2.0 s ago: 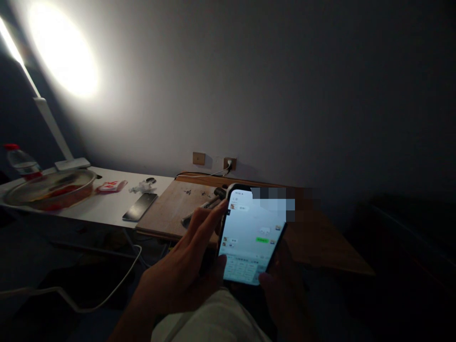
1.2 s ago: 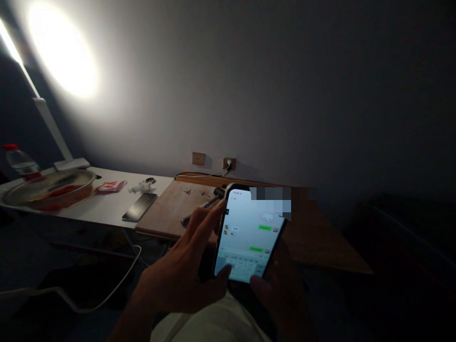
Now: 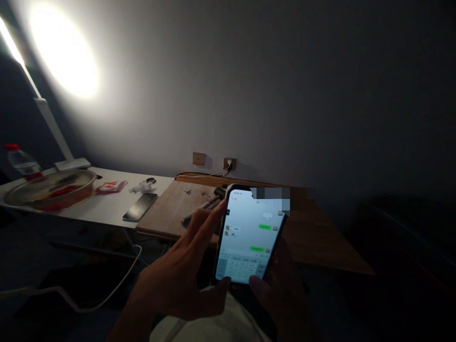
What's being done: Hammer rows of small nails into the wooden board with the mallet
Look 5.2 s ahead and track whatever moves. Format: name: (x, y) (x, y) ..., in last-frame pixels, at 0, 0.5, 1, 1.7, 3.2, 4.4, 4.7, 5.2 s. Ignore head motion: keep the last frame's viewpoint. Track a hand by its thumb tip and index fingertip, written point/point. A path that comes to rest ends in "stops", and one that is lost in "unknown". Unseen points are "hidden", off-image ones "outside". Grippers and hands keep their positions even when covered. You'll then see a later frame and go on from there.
left hand: (221, 276)/(216, 204) (221, 265)/(218, 202) (220, 265)/(220, 204) (223, 262)/(222, 207) (222, 248)/(219, 207) (224, 247)/(212, 207) (221, 251)/(214, 207) (219, 249)/(214, 209)
right hand: (247, 273)/(253, 227) (255, 265)/(247, 233) (261, 252)/(249, 231) (251, 268)/(254, 226) unknown

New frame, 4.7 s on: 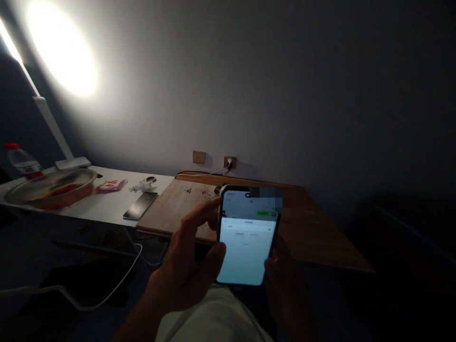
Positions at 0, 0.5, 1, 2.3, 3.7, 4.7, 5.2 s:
right hand: (265, 253)/(247, 227) (260, 256)/(247, 227) (259, 258)/(245, 232) (248, 247)/(243, 230) (244, 250)/(243, 235) (241, 260)/(245, 234) (244, 266)/(244, 235)

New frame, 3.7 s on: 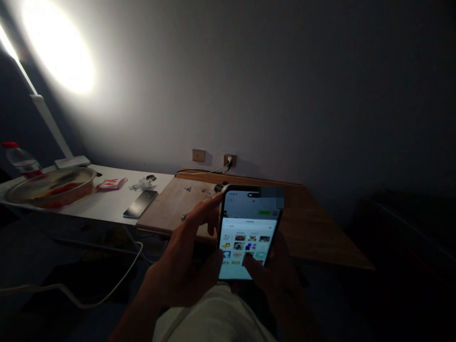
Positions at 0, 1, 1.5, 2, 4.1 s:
left hand: (224, 251)/(219, 198) (222, 249)/(214, 199) (220, 246)/(215, 198) (220, 245)/(209, 199) (226, 256)/(213, 199)
right hand: (244, 249)/(243, 233) (240, 258)/(245, 233) (244, 264)/(244, 234) (246, 263)/(244, 233) unknown

